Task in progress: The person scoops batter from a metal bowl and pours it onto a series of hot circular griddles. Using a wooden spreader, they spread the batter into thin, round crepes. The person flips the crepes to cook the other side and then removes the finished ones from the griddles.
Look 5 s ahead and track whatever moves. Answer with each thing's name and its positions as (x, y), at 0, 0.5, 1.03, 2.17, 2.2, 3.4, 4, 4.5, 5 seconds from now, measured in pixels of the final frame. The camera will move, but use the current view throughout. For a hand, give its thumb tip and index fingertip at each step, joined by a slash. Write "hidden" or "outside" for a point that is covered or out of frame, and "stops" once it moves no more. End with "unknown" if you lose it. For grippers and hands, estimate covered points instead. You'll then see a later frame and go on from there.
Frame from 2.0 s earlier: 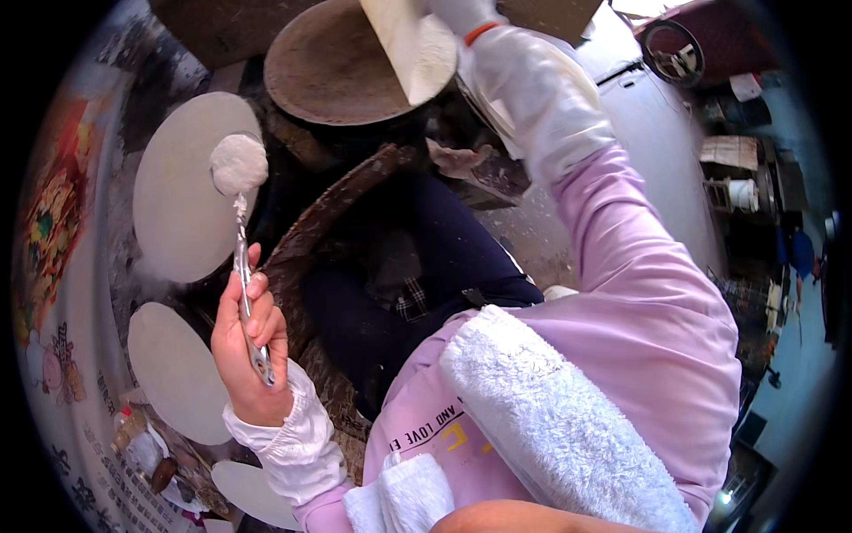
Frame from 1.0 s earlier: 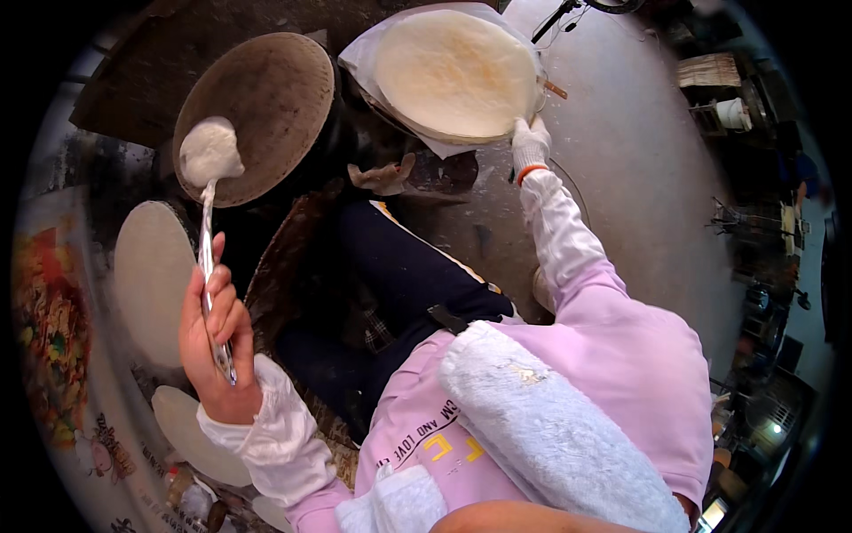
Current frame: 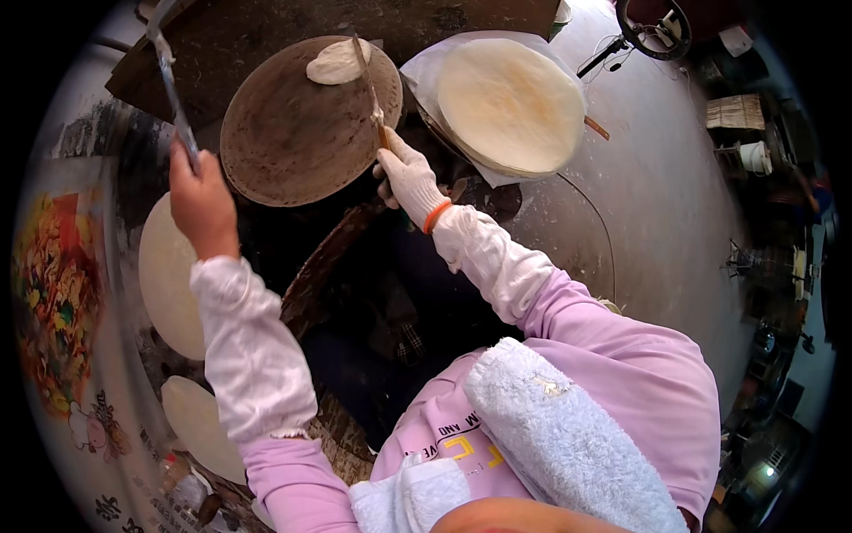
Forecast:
metal ladle: (165, 67) (240, 291) (307, 337) (313, 346) (313, 346) (311, 344) (300, 353) stops
wooden spreader with green handle: (378, 117) (404, 100) (336, 83) (297, 111) (301, 100) (340, 144) (317, 229) (283, 206) (303, 221)
left hand: (204, 152)/(180, 129) (297, 327)/(305, 352) (337, 377)/(338, 370) (340, 380)/(341, 373) (341, 380)/(342, 373) (341, 380)/(342, 374) (336, 385)/(337, 377) stops
right hand: (383, 154)/(385, 132) (412, 138)/(419, 114) (350, 114)/(352, 96) (336, 123)/(325, 106) (339, 115)/(328, 98) (380, 162)/(371, 148) (333, 278)/(329, 256) (292, 237)/(290, 223) (324, 255)/(320, 237)

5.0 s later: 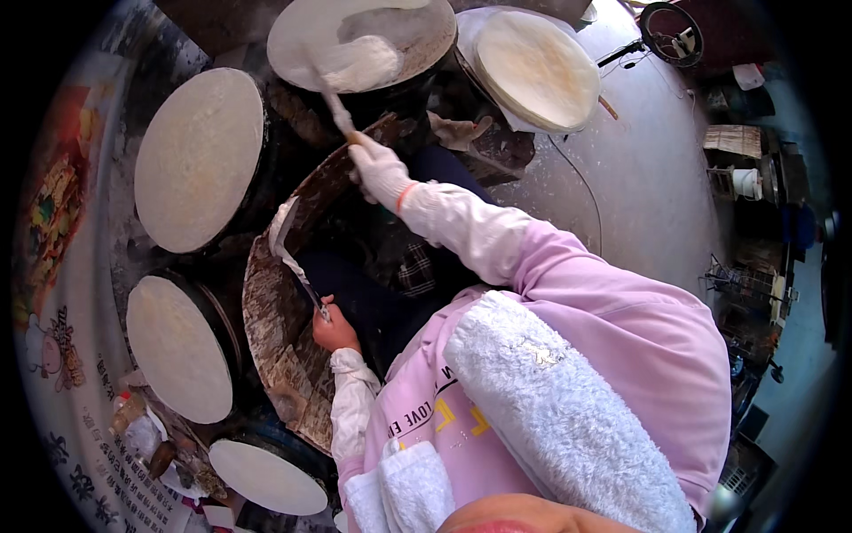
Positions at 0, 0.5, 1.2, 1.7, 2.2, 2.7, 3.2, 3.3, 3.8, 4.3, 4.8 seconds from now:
metal ladle: (292, 265) (300, 243) (302, 238) (305, 240) (304, 242) (304, 244) (267, 205) (272, 193) (280, 100) (333, 75) (286, 76)
wooden spreader with green handle: (339, 115) (402, 121) (455, 75) (435, 16) (430, 16) (426, 37) (404, 44) (421, 46) (414, 27) (368, 77) (344, 84)
left hand: (328, 304)/(331, 298) (332, 292)/(335, 285) (331, 288)/(334, 284) (333, 285)/(335, 283) (334, 288)/(336, 286) (333, 290)/(335, 286) (317, 266)/(335, 276) (292, 254)/(319, 263) (277, 123)/(289, 119) (348, 85)/(356, 92) (282, 87)/(303, 81)
right hand: (355, 148)/(350, 136) (427, 153)/(417, 135) (488, 103)/(473, 90) (457, 55)/(456, 36) (426, 35)/(424, 26) (436, 72)/(435, 48) (419, 70)/(410, 48) (442, 74)/(437, 52) (424, 47)/(422, 34) (380, 105)/(381, 94) (379, 101)/(374, 84)

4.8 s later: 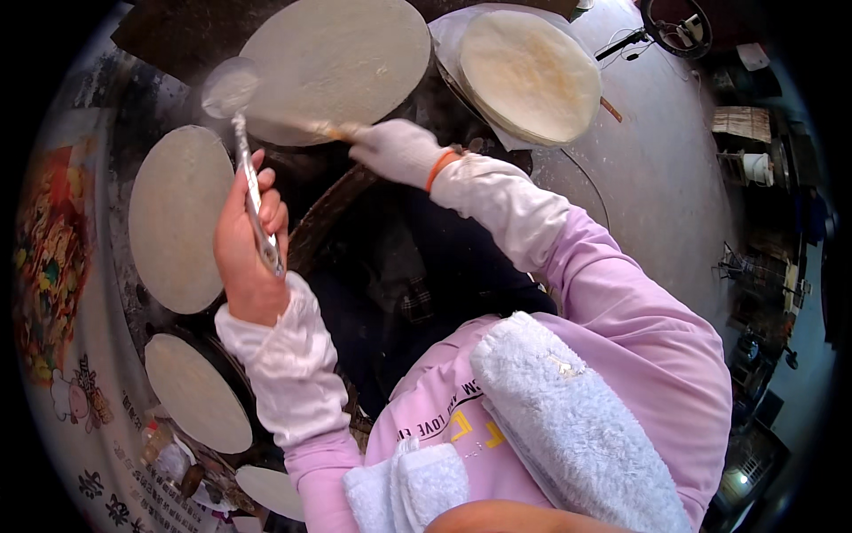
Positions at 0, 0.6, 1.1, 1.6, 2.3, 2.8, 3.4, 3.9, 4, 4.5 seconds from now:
metal ladle: (244, 153) (186, 241) (199, 345) (281, 440) (371, 514) outside outside outside outside outside
wooden spreader with green handle: (319, 128) (431, 10) (267, 157) (282, 190) (391, 522) outside (385, 520) (388, 520) (395, 515) (390, 525)
left hand: (241, 168)/(264, 153) (196, 304)/(206, 268) (214, 386)/(216, 354) (300, 463)/(297, 438) (386, 518)/(380, 493) (471, 529)/(461, 522) (420, 529)/(419, 525) (436, 526)/(433, 521) (441, 529)/(435, 524) outside
right hand: (358, 144)/(352, 123) (434, 29)/(441, 27) (323, 187)/(311, 153) (341, 227)/(324, 189) (396, 511)/(415, 504) (401, 520)/(391, 517) (383, 504)/(376, 506) (386, 508)/(380, 508) (393, 502)/(386, 503) (391, 512)/(383, 515)

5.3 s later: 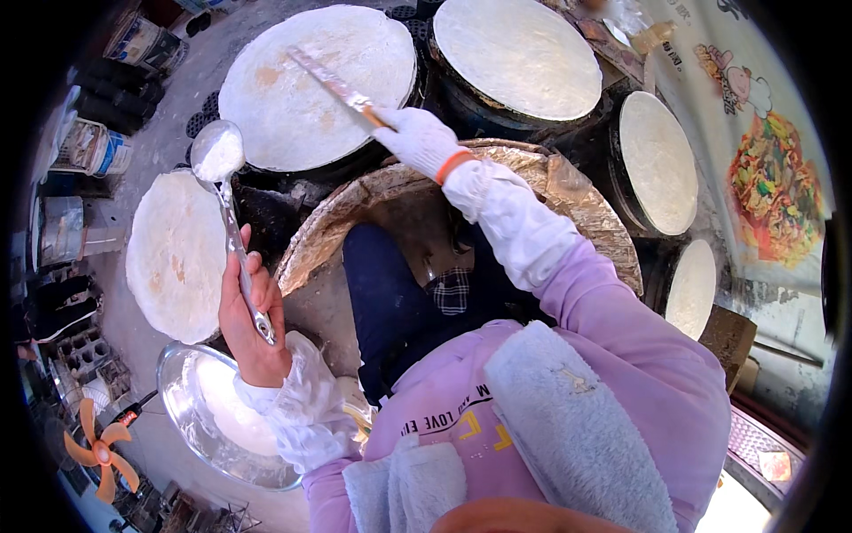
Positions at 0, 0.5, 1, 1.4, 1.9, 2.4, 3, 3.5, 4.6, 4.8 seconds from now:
metal ladle: (229, 217) (269, 307) (285, 401) (263, 440) (257, 374) (577, 238) (634, 223) (628, 220) (301, 426) (269, 408)
wooden spreader with green handle: (354, 100) (372, 141) (311, 433) (297, 453) (286, 400) (542, 274) (608, 229) (604, 237) (308, 371) (264, 363)
thin round crepe: (177, 256) (177, 256) (177, 256) (183, 263) (269, 200) (662, 368) (556, 456) (571, 451) hidden hidden
left hand: (230, 255)/(245, 228) (276, 347)/(289, 318) (314, 421)/(312, 403) (291, 454)/(287, 439) (283, 394)/(279, 374) (532, 285)/(558, 252) (623, 222)/(622, 220) (611, 236)/(615, 224) (320, 423)/(319, 415) (281, 406)/(286, 403)
right hand: (378, 131)/(376, 113) (407, 178)/(401, 148) (319, 390)/(283, 359) (226, 288)/(217, 286) (394, 142)/(392, 121) (673, 418)/(672, 415) (523, 467)/(519, 470) (545, 419)/(543, 417) (341, 365)/(329, 365) (277, 363)/(276, 365)

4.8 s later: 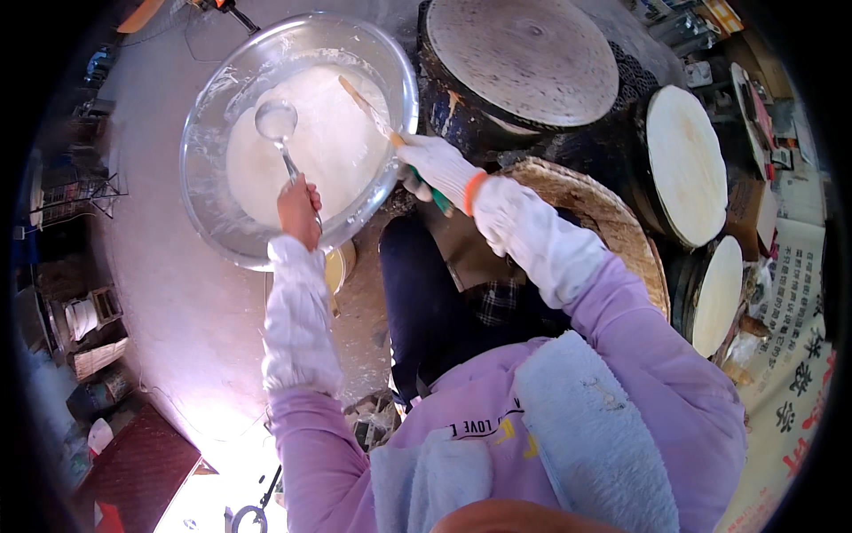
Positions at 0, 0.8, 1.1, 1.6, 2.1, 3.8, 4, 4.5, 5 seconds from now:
metal ladle: (289, 160) (250, 206) (284, 196) (316, 217) (338, 220) (566, 46) (529, 24) outside (350, 223)
wooden spreader with green handle: (390, 133) (379, 190) (396, 189) (382, 161) (372, 221) (612, 132) (627, 115) (568, 45) (609, 111)
left hand: (299, 175)/(307, 180) (248, 260)/(265, 250) (273, 232)/(270, 227) (296, 235)/(304, 246) (341, 232)/(351, 230) (561, 71)/(546, 57) (501, 70)/(500, 35) (474, 41)/(469, 52) (391, 270)/(399, 278)
right hand: (403, 153)/(388, 151) (438, 219)/(413, 195) (439, 194)/(409, 184) (406, 162)/(389, 162) (368, 222)/(375, 230) (611, 158)/(604, 133) (611, 148)/(616, 128) (553, 50)/(560, 39) (599, 152)/(611, 140)

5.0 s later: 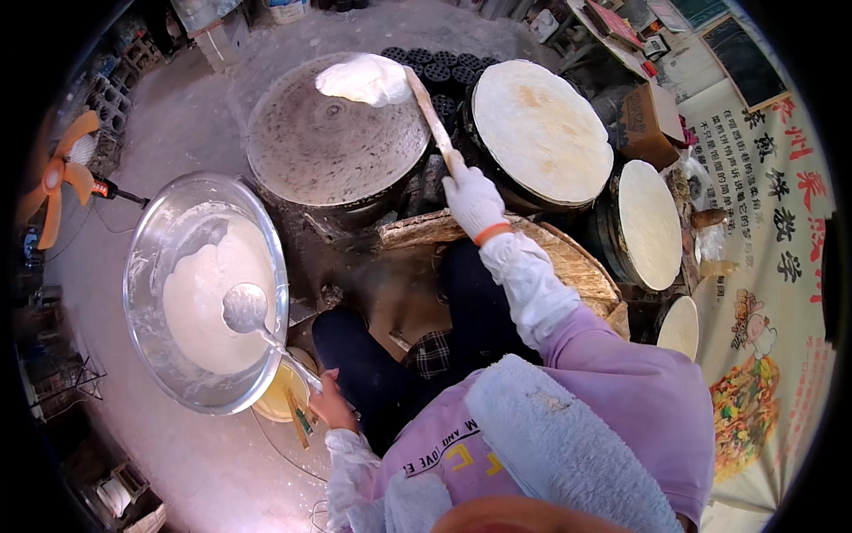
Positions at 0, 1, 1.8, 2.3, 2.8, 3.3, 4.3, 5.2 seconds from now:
wooden spreader with green handle: (441, 136) (416, 99) (340, 118) (337, 130) (326, 136) (387, 173) (287, 201) (382, 194)
left hand: (326, 370)/(336, 374) (334, 360)/(334, 351) (333, 359)/(334, 351) (331, 372)/(332, 365) (333, 369)/(333, 362) (334, 365)/(335, 356) (325, 371)/(328, 359) (330, 353)/(332, 347)
right hand: (448, 180)/(456, 160) (424, 125)/(424, 109) (365, 135)/(356, 121) (377, 143)/(363, 129) (358, 139)/(344, 129) (431, 194)/(416, 183) (288, 227)/(285, 215) (394, 219)/(389, 206)

